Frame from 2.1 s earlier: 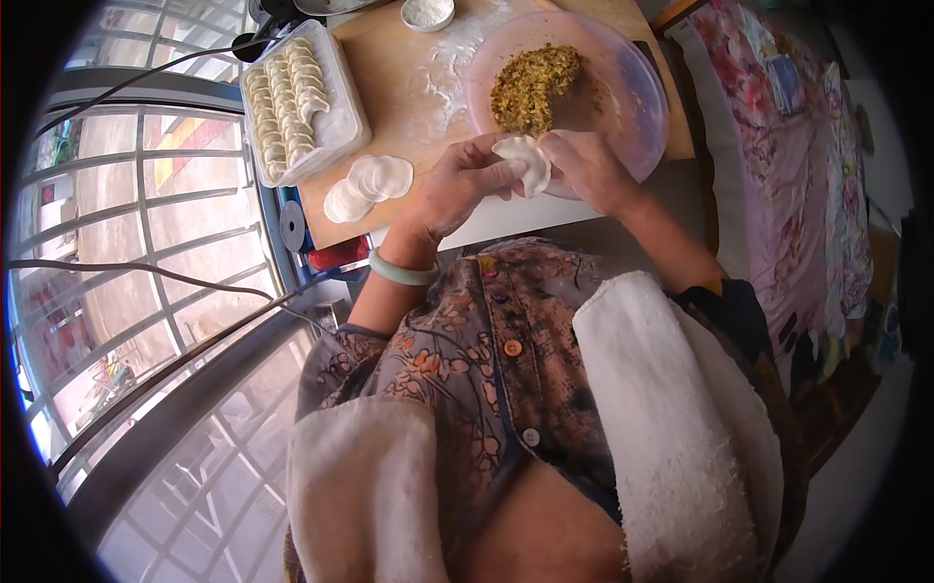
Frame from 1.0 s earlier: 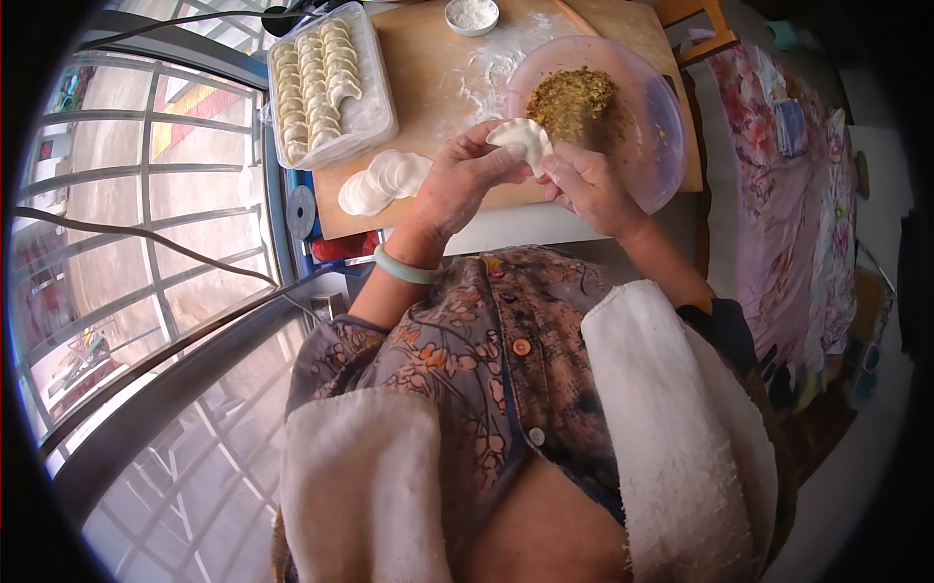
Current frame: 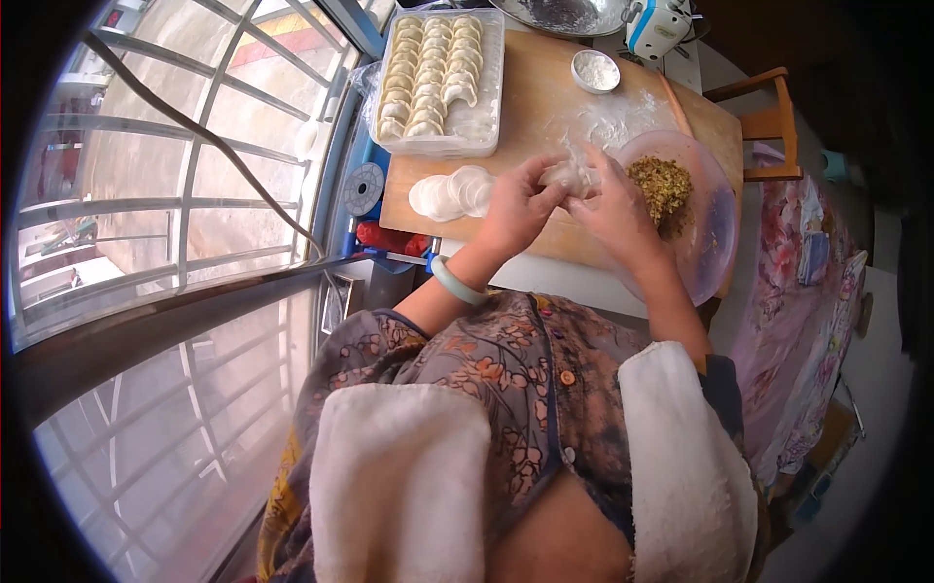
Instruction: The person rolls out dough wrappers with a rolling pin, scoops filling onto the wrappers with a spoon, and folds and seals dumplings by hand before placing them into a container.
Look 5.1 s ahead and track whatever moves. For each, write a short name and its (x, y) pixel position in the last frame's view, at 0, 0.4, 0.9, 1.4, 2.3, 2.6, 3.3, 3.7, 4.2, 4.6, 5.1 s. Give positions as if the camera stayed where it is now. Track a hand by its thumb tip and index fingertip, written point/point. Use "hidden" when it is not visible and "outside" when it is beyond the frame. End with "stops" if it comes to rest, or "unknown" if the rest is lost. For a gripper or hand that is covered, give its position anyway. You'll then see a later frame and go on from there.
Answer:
pleated white dumpling: (571, 178) (537, 171) (459, 112) stops
round dough wrapper: (479, 194) (479, 194) (479, 194) (479, 194) (486, 196) (514, 208) (575, 244) (591, 240) (596, 234) (595, 227) (612, 227)
small metal spoon: hidden hidden hidden hidden hidden hidden hidden (706, 254) (681, 285) (679, 287) (681, 278)
left hand: (568, 184)/(567, 165) (531, 172)/(522, 141) (427, 166)/(397, 137) (421, 198)/(406, 181) (465, 201)/(503, 217) (507, 200)/(518, 195) (587, 237)/(590, 235) (605, 235)/(605, 231) (610, 226)/(613, 216) (608, 219)/(613, 210) (624, 214)/(630, 211)
right hand: (574, 186)/(586, 158) (525, 169)/(526, 154) (463, 113)/(457, 96) (455, 111)/(463, 94) (498, 210)/(500, 201) (557, 243)/(560, 226) (695, 285)/(696, 276) (721, 269)/(716, 266) (697, 293)/(693, 294) (700, 298)/(692, 293) (703, 291)/(695, 291)

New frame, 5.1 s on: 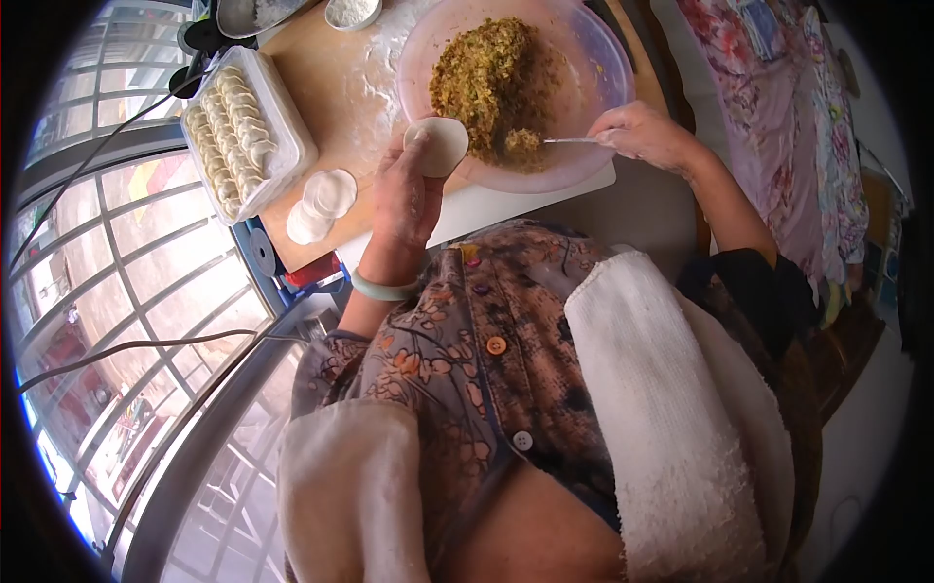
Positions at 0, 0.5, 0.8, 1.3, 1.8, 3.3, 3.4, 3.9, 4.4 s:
round dough wrapper: (435, 146) (495, 110) (488, 110) (478, 107) (478, 120) (460, 123) (452, 120) (454, 128) (468, 129)
small metal spoon: (563, 140) (551, 109) (543, 115) (543, 105) (537, 130) (545, 114) (569, 107) (575, 156) (570, 127)
left hand: (419, 132)/(436, 119) (442, 81)/(498, 74) (428, 87)/(492, 82) (410, 85)/(476, 77) (407, 97)/(483, 89) (385, 110)/(461, 92) (378, 108)/(455, 90) (389, 113)/(457, 98) (405, 109)/(468, 98)
right hand: (601, 138)/(594, 142) (597, 126)/(582, 113) (591, 147)/(572, 123) (602, 129)/(584, 116) (584, 134)/(571, 133) (600, 126)/(588, 119) (620, 122)/(610, 118) (604, 153)/(600, 151) (626, 137)/(617, 141)

